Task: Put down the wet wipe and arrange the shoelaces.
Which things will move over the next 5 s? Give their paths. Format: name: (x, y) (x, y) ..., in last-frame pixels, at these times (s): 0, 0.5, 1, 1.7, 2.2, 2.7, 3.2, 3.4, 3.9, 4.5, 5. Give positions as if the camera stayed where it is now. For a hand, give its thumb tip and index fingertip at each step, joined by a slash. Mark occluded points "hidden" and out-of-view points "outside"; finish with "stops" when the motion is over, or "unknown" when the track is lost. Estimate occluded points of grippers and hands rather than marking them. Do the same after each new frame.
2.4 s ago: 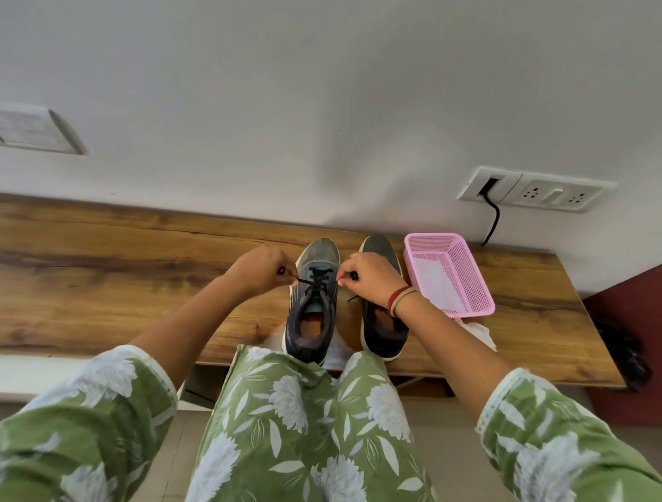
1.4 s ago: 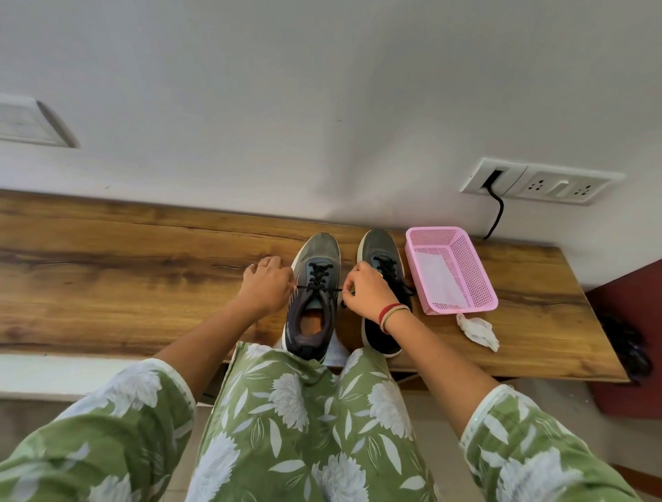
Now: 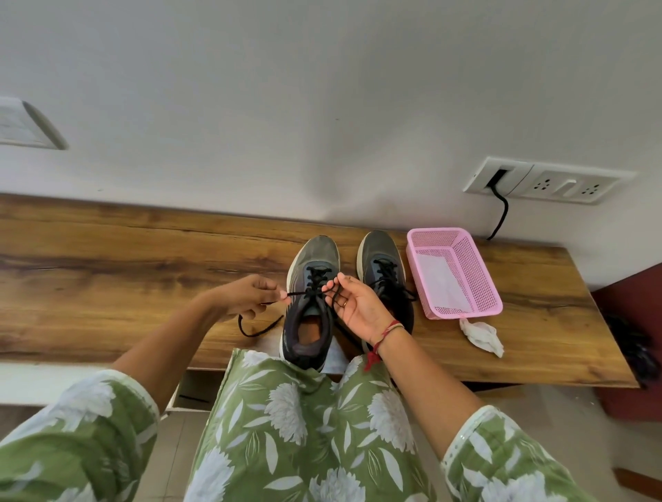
left hand: (285, 296)/(285, 305) (286, 281)/(297, 279) (308, 270)/(313, 270) (322, 272)/(324, 267) (327, 270)/(316, 267) (318, 288)/(320, 286) (320, 276)/(317, 276) (305, 271)/(317, 265) (308, 281)/(316, 278) (291, 281)/(292, 279) (317, 322)/(299, 287)
right hand: (336, 275)/(334, 280) (336, 275)/(332, 277) (319, 270)/(318, 266) (320, 274)/(319, 264) (325, 271)/(318, 266) (325, 280)/(318, 273) (325, 278)/(325, 279) (324, 277)/(324, 279) (319, 278)/(323, 277) (343, 290)/(349, 291) (313, 308)/(332, 287)

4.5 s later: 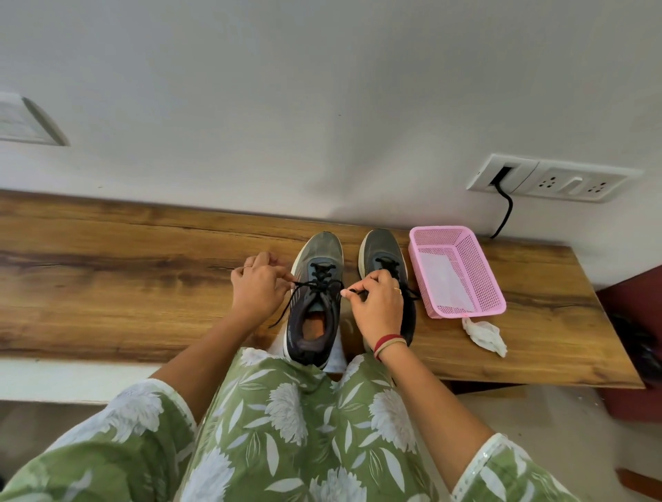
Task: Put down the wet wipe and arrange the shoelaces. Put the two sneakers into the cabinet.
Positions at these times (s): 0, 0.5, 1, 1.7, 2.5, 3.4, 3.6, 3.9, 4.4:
grey sneaker with black laces: (316, 297) (316, 294) (313, 297) (311, 307) (312, 293) (304, 300) (307, 300) (296, 314) outside
grey sneaker with black laces: (388, 279) (388, 279) (388, 279) (386, 300) (377, 291) (363, 303) (365, 302) (359, 307) outside
left hand: (292, 279)/(293, 277) (318, 321)/(300, 285) (287, 313)/(274, 287) (322, 338)/(310, 301) (301, 391)/(305, 345) (309, 364)/(312, 326) (307, 352)/(309, 329) (296, 379)/(301, 357) outside
right hand: (345, 288)/(350, 290) (314, 307)/(333, 285) (331, 319)/(336, 302) (383, 322)/(407, 299) (384, 325)/(390, 320) (360, 370)/(358, 338) (364, 365)/(358, 345) (354, 384)/(347, 366) outside

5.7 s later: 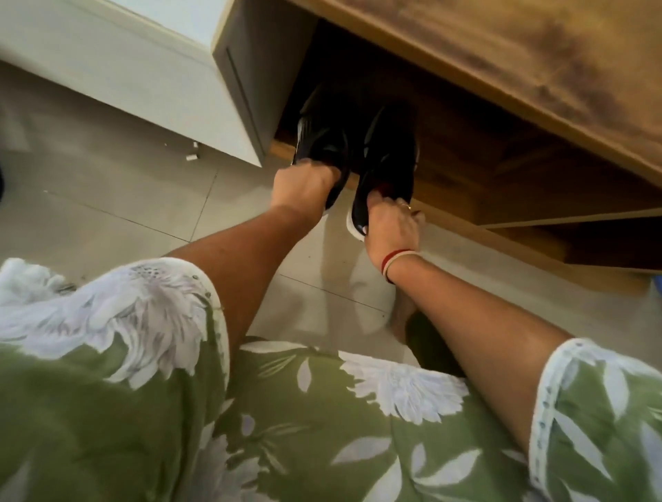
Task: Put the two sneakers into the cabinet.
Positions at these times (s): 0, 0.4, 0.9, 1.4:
grey sneaker with black laces: (324, 140) (341, 113) (344, 87) (344, 77)
grey sneaker with black laces: (388, 160) (394, 135) (395, 101) (400, 94)
left hand: (318, 190)/(328, 176) (316, 169)/(331, 146) (330, 148)/(337, 107) (332, 141)/(339, 97)
right hand: (378, 223)/(374, 200) (380, 206)/(376, 179) (378, 173)/(389, 128) (380, 159)/(390, 124)

